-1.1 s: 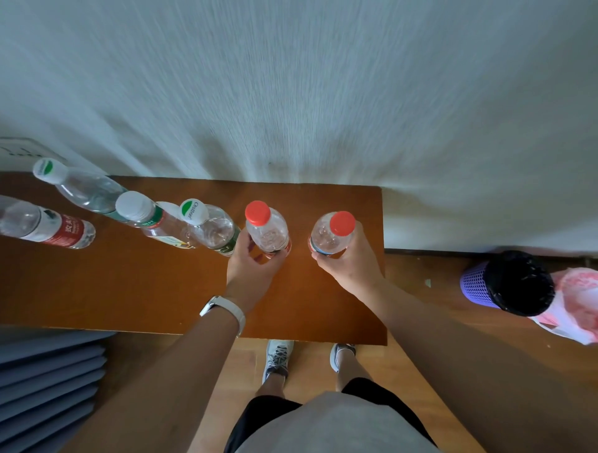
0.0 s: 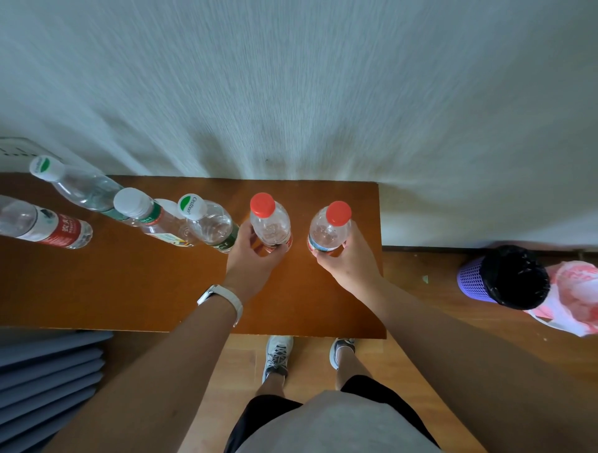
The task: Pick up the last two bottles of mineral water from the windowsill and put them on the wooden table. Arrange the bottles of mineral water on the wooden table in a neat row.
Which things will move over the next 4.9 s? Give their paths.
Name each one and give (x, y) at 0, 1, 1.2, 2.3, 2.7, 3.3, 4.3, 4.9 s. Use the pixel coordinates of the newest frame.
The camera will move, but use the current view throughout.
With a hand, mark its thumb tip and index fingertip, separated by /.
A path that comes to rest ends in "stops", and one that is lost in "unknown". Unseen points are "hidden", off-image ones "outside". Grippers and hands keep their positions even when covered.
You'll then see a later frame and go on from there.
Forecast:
green-label water bottle with white and green cap: (87, 190) (87, 190) (87, 190) (87, 190) (87, 190) (83, 192) (77, 222) (76, 225)
left hand: (288, 246)/(267, 218) (246, 280)/(241, 248) (232, 295)/(230, 261) (86, 316)/(63, 264) (47, 259)/(24, 216) (69, 188)/(62, 165) (69, 222)/(65, 198) (69, 227)/(63, 204)
right hand: (311, 252)/(330, 218) (345, 233)/(364, 205) (331, 253)/(347, 220) (165, 317)/(174, 267) (99, 272)/(117, 223) (120, 230)/(154, 190) (123, 230)/(146, 205) (117, 233)/(137, 206)

